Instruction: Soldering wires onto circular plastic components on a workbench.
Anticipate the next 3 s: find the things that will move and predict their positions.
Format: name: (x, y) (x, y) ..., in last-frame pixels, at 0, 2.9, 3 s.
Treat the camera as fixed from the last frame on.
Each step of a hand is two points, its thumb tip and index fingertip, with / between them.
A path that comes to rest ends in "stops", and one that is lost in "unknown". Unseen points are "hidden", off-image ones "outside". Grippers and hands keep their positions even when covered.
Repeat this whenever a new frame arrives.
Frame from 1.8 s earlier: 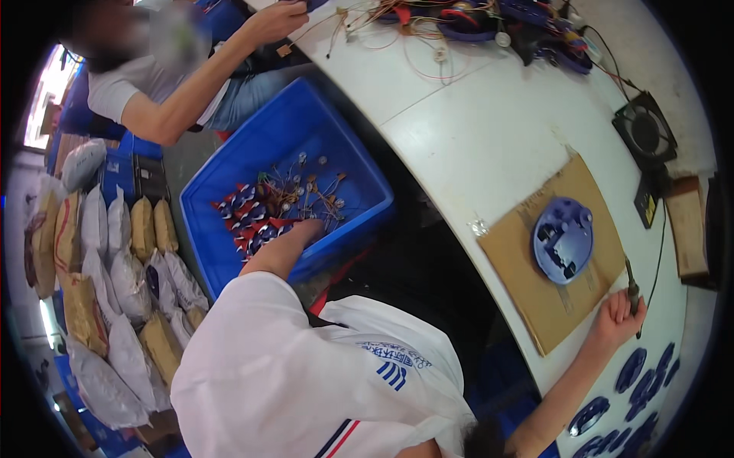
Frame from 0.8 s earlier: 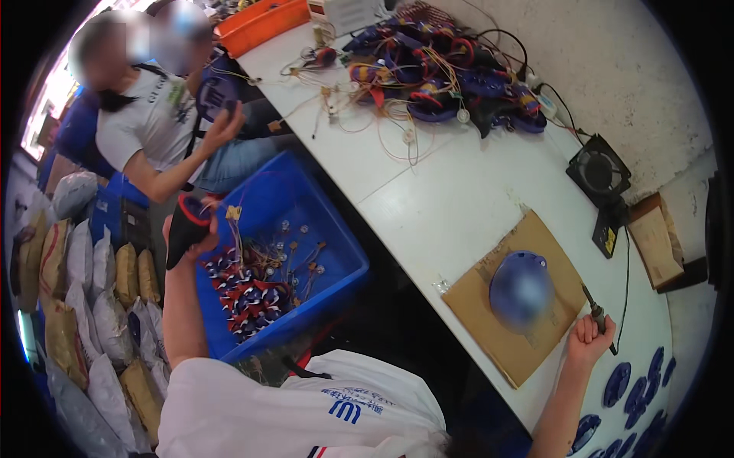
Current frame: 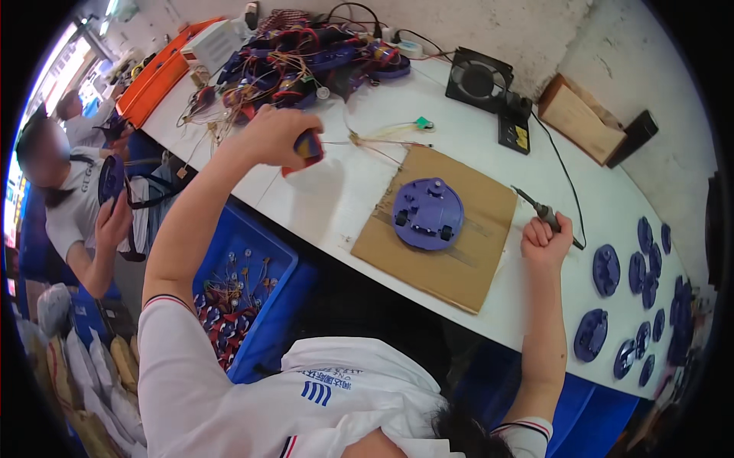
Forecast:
soldering iron: (546, 214) (518, 210) (516, 213)
red and purple toy body with wires: (305, 149) (266, 131) (266, 131)
left hand: (292, 159)/(310, 134) (417, 204)/(420, 194) (418, 205)/(421, 193)
right hand: (559, 212)/(554, 215) (537, 205)/(527, 201) (536, 206)/(526, 202)

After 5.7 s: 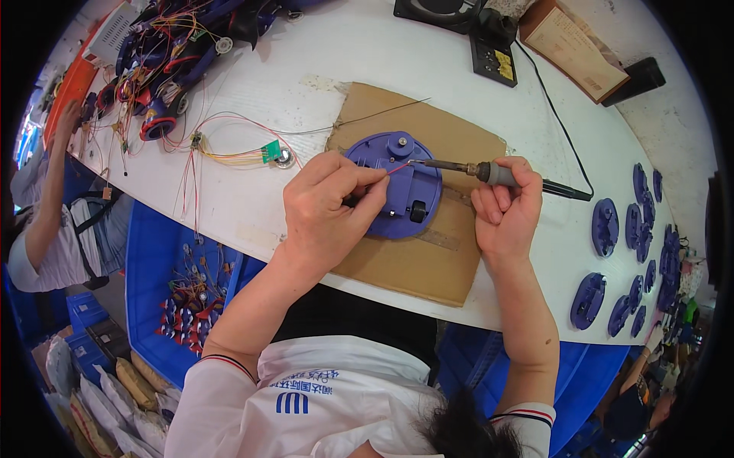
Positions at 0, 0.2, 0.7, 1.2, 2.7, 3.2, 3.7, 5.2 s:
soldering iron: (493, 173) (495, 174) (506, 173) (523, 176) hidden (471, 200) (478, 197) (530, 173)
left hand: (373, 184)/(376, 181) (372, 183)/(376, 180) (372, 182)/(376, 177) (417, 95)/(409, 89) (354, 223)/(353, 230) (355, 221)/(355, 230) unknown
right hand: (520, 165)/(503, 162) (524, 166)/(507, 161) (530, 168)/(516, 160) (543, 171)/(532, 163) unknown

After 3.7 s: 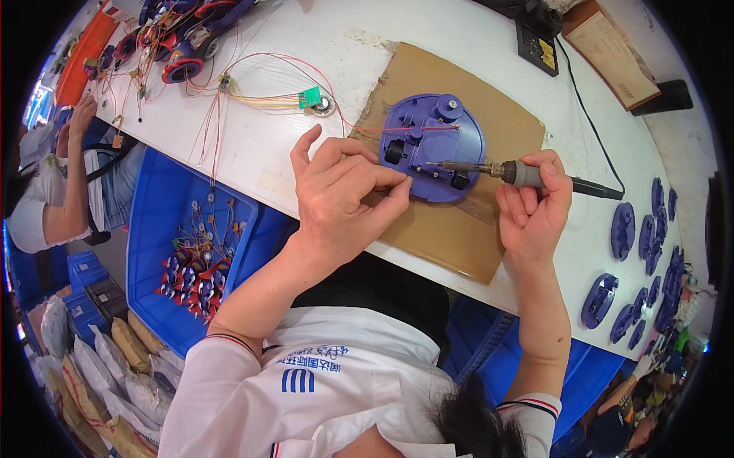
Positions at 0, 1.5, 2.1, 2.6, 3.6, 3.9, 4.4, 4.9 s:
soldering iron: (520, 173) (566, 160) (568, 164) (564, 158) (557, 145) (561, 143) (561, 136) (581, 150)
round purple wheeled base: (432, 149) (432, 149) (309, 93) (132, 74) hidden hidden hidden hidden
round purple wheeled base: (599, 300) (599, 300) (599, 300) (599, 300) (592, 307) (588, 254) (456, 162) (431, 176)
red and purple toy body with wires: (182, 63) (177, 50) (289, 67) (146, 60) hidden hidden hidden hidden
right hand: (547, 165)/(529, 161) (586, 159)/(577, 152) (584, 161)/(575, 156) unknown

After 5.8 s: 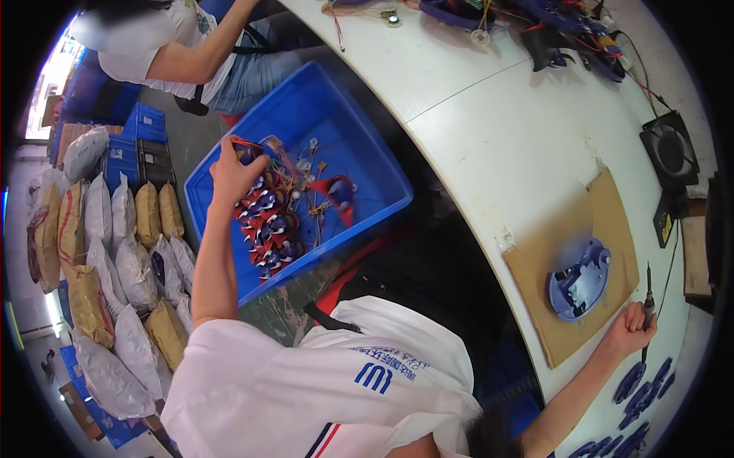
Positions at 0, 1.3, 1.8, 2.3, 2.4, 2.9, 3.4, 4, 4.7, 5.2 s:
soldering iron: (648, 307) (642, 305) (637, 290) (639, 267) (640, 291) (641, 303) stops
red and purple toy body with wires: (245, 155) (487, 58) hidden hidden hidden (445, 41) (446, 55) (452, 95) stops
left hand: (265, 165)/(245, 150) (485, 59)/(534, 65) (520, 85)/(534, 66) (464, 55)/(485, 35) (497, 78)/(519, 52) (453, 67)/(453, 23) (469, 81)/(449, 30) (592, 100)/(594, 75) (625, 168)/(627, 156) (654, 248)/(650, 257)
right hand: (654, 312)/(647, 322) (646, 310)/(644, 311) (643, 296)/(638, 295) (637, 301)/(633, 298) (631, 317)/(634, 311) (648, 307)/(643, 312) (647, 310)/(644, 309) (647, 308)/(646, 305) stops

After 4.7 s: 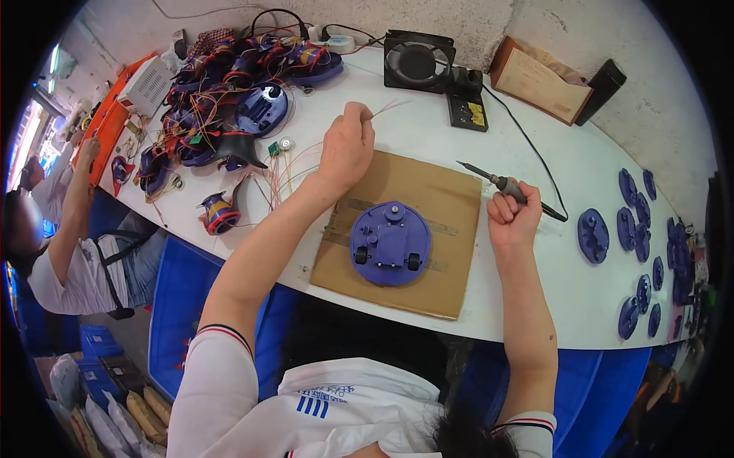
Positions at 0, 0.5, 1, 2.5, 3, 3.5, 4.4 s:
soldering iron: (512, 188) (510, 188) hidden hidden (473, 215) (474, 213) (480, 215)
left hand: (372, 127)/(367, 117) (421, 153)/(432, 160) (415, 147)/(430, 145) unknown

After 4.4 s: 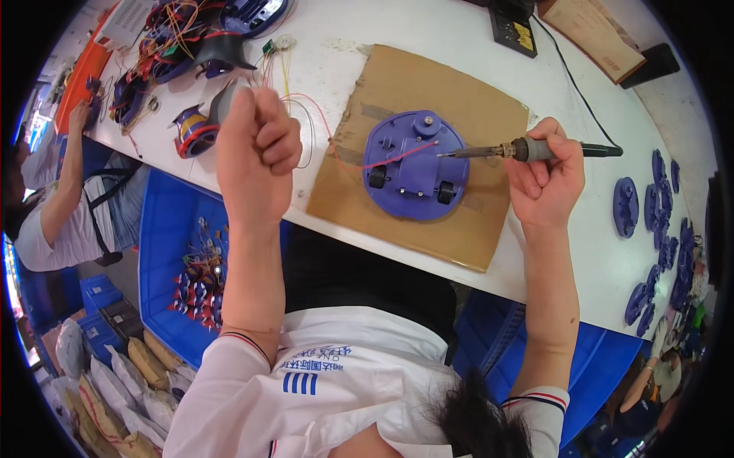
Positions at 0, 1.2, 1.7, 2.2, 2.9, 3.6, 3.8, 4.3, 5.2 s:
soldering iron: (530, 149) hidden (497, 169) (498, 168) (537, 150) (569, 145) (569, 143) (561, 139) (547, 145)
round purple wheeled base: (416, 165) (416, 165) (416, 165) (416, 165) (416, 165) (337, 91) (288, 88) (288, 88) (150, 89)
red and purple toy body with wires: (196, 132) (196, 132) (196, 132) (196, 132) (196, 132) (196, 132) (196, 132) (249, 61) (140, 85)
left hand: (263, 113)/(275, 119) (375, 214)/(378, 221) (376, 213)/(378, 220) (377, 209)/(377, 217) (381, 214)/(378, 217) (331, 93)/(322, 66) (266, 90)/(244, 69) (293, 67)/(239, 27) (172, 85)/(131, 89)

